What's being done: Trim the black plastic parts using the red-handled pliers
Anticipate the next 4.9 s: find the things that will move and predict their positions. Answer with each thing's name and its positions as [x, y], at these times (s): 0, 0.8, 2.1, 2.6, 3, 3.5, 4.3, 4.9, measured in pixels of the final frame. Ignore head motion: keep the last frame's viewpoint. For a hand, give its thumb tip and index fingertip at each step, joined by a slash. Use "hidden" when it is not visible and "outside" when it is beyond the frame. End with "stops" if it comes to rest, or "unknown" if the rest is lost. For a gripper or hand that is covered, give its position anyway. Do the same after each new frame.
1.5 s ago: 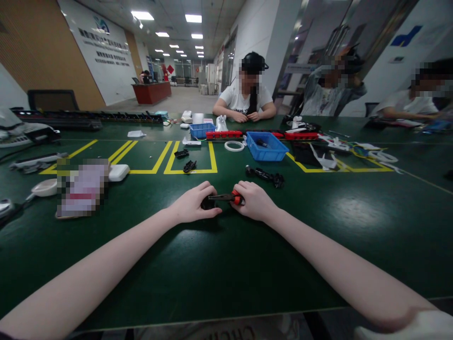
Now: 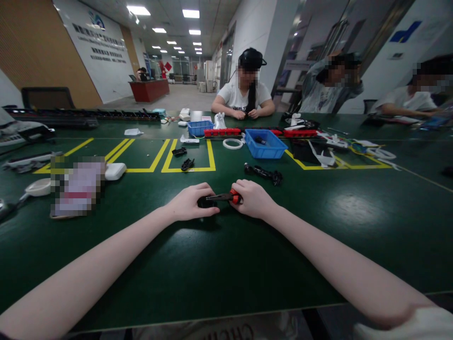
red-handled pliers: [231, 196] [234, 198] [237, 199] stops
left hand: [219, 210]/[214, 202] [218, 214]/[218, 202] [218, 213]/[221, 198] [218, 217]/[220, 202] [217, 207]/[222, 197] [214, 198]/[220, 203] [203, 198]/[217, 189] [211, 213]/[216, 200]

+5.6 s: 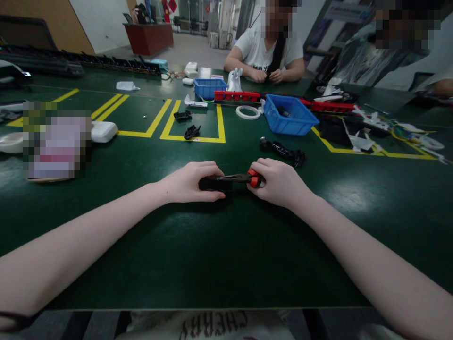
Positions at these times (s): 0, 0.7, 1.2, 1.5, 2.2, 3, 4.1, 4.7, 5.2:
red-handled pliers: [250, 178] [258, 179] [260, 179] [259, 179] [258, 180] [260, 179] [254, 175] [250, 173] [249, 173]
left hand: [224, 198]/[224, 184] [232, 196]/[233, 181] [231, 194]/[232, 183] [230, 195]/[231, 182] [230, 194]/[231, 185] [230, 188]/[230, 177] [228, 184]/[223, 173] [220, 176]/[216, 172] [218, 174]/[220, 174]
right hand: [251, 182]/[253, 179] [254, 184]/[258, 181] [257, 182]/[260, 181] [257, 183]/[260, 181] [255, 184]/[259, 182] [257, 182]/[260, 181] [252, 179]/[254, 174] [242, 181]/[249, 169] [244, 178]/[249, 169]

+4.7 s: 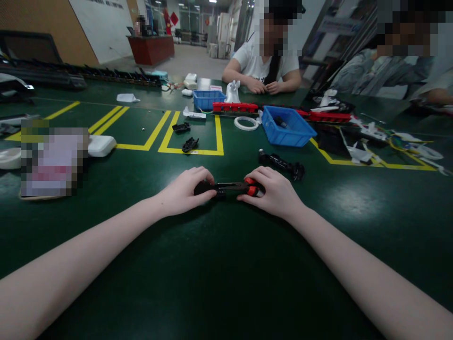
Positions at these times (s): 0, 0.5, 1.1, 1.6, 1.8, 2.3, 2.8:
left hand: [216, 193]/[213, 187] [215, 190]/[217, 190] [214, 188]/[218, 190] [221, 200]/[219, 188] [217, 198]/[223, 185] [225, 202]/[220, 183] [216, 197]/[224, 184]
right hand: [239, 197]/[246, 184] [241, 194]/[247, 184] [246, 193]/[253, 185] stops

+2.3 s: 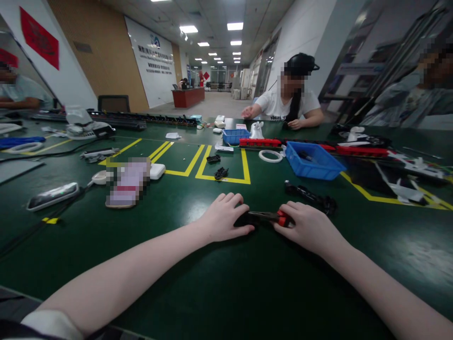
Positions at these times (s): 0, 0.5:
left hand: [254, 229]/[249, 211] [246, 223]/[253, 212]

